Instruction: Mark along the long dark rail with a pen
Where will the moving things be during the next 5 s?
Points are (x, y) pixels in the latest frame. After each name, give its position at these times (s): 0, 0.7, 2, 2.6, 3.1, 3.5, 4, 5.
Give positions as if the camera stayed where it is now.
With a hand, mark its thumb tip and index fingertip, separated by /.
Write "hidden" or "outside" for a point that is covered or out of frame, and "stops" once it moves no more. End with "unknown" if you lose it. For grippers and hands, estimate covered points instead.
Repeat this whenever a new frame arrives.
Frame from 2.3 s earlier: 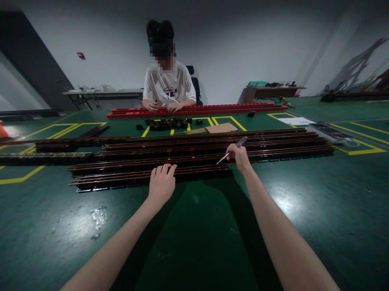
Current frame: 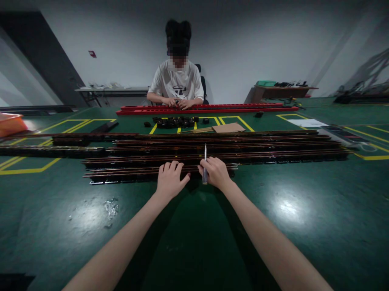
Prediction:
silver-purple pen: (205, 164) (202, 177) (102, 221) (59, 252) (62, 259) (149, 201) (236, 162) (236, 155)
short dark rail with copper strips: (167, 174) (164, 183) outside outside outside (29, 242) stops
long dark rail with copper strips: (222, 160) (222, 160) (222, 160) (222, 160) (222, 160) (222, 160) (225, 155) (235, 155)
left hand: (187, 173)/(182, 165) (186, 183)/(180, 175) (25, 234)/(40, 218) outside unknown
right hand: (199, 166)/(200, 168) (194, 181)/(197, 179) (103, 229)/(91, 226) (50, 269)/(45, 257) (45, 281)/(49, 258) (143, 208)/(140, 203) (228, 166)/(228, 164) (226, 160)/(230, 158)

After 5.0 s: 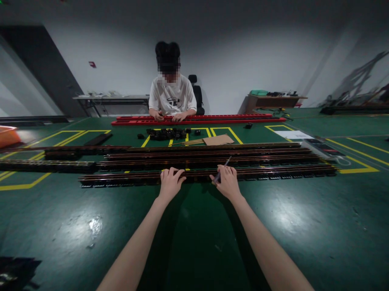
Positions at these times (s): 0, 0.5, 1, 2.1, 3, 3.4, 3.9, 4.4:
silver-purple pen: (222, 170) (213, 175) (212, 174) (213, 175) (211, 175) (213, 175) (207, 176) (212, 177)
long dark rail with copper strips: (214, 175) (232, 175) (234, 178) (246, 177) (243, 177) (247, 179) (253, 179) (259, 178)
left hand: (183, 177)/(183, 172) (201, 177)/(202, 171) (200, 179)/(203, 174) (154, 179)/(149, 172) (147, 184)/(143, 176) (153, 185)/(149, 177) (161, 184)/(157, 177) (156, 181)/(150, 172)
right hand: (212, 175)/(216, 173) (211, 182)/(208, 176) (209, 184)/(208, 177) (210, 186)/(208, 178) (205, 182)/(206, 178) (208, 184)/(209, 178) (204, 186)/(203, 179) (209, 185)/(206, 179)

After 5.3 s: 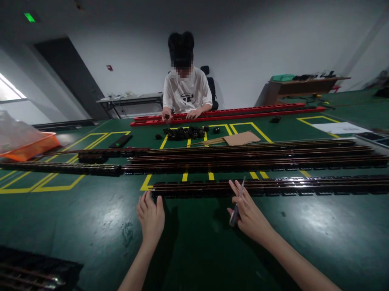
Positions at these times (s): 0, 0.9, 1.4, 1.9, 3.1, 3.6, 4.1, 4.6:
silver-purple pen: (238, 202) (241, 186) (230, 192) (178, 193) (172, 195) (174, 194) (176, 193) (178, 191)
long dark rail with copper strips: (291, 187) (284, 184) (280, 189) (267, 188) (255, 188) (256, 187) (256, 187) (259, 187)
left hand: (157, 197)/(150, 190) (148, 189)/(148, 182) (152, 184)/(158, 181) (150, 184)/(156, 180) (149, 185)/(155, 181) (148, 188)/(155, 179) (149, 189)/(156, 180) (162, 195)/(157, 177)
right hand: (230, 207)/(228, 206) (230, 191)/(233, 191) (220, 190)/(215, 184) (166, 191)/(166, 193) (164, 195)/(161, 197) (163, 193)/(162, 195) (164, 192)/(165, 194) (166, 192)/(167, 193)

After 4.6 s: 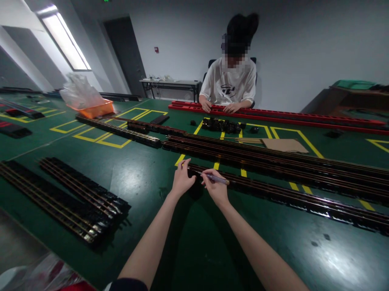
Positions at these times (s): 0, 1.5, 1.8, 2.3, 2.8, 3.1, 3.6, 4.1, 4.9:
silver-purple pen: (213, 177) (224, 181) (229, 182) (227, 183) (226, 183) (227, 183) (230, 183) stops
long dark rail with copper strips: (304, 200) (303, 200) (303, 200) (303, 201) (301, 200) (302, 200) (296, 198) (294, 197) (291, 197)
left hand: (192, 176)/(190, 159) (192, 172)/(194, 164) (192, 171)/(194, 163) (192, 171)/(193, 163) (186, 169)/(186, 161) (187, 170)/(190, 161) (197, 174)/(199, 164) (196, 172)/(198, 164) (194, 171)/(198, 164)
right hand: (202, 174)/(202, 175) (212, 178)/(212, 179) (215, 177)/(215, 179) (214, 178)/(213, 179) (214, 178)/(213, 179) (214, 178)/(214, 179) stops

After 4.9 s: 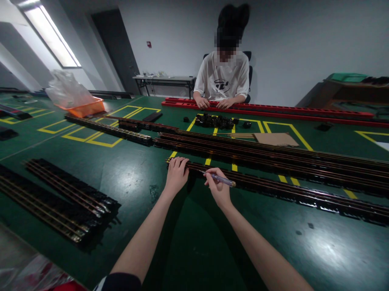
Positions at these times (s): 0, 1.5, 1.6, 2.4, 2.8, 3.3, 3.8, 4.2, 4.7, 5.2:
silver-purple pen: (219, 178) (224, 178) (224, 178) (223, 178) (221, 178) (221, 178) (222, 178) (228, 178) (227, 178) (220, 178)
long dark rail with copper strips: (278, 189) (268, 186) (268, 187) (264, 186) (263, 186) (258, 185) (255, 184) (255, 184) (254, 184) (248, 183)
left hand: (185, 168)/(189, 160) (191, 170)/(192, 161) (191, 170)/(192, 162) (187, 168)/(192, 161) (187, 168)/(191, 161) (184, 168)/(189, 161) (181, 167)/(189, 161) (189, 171)/(193, 161) (193, 171)/(192, 162) (189, 169)/(192, 161)

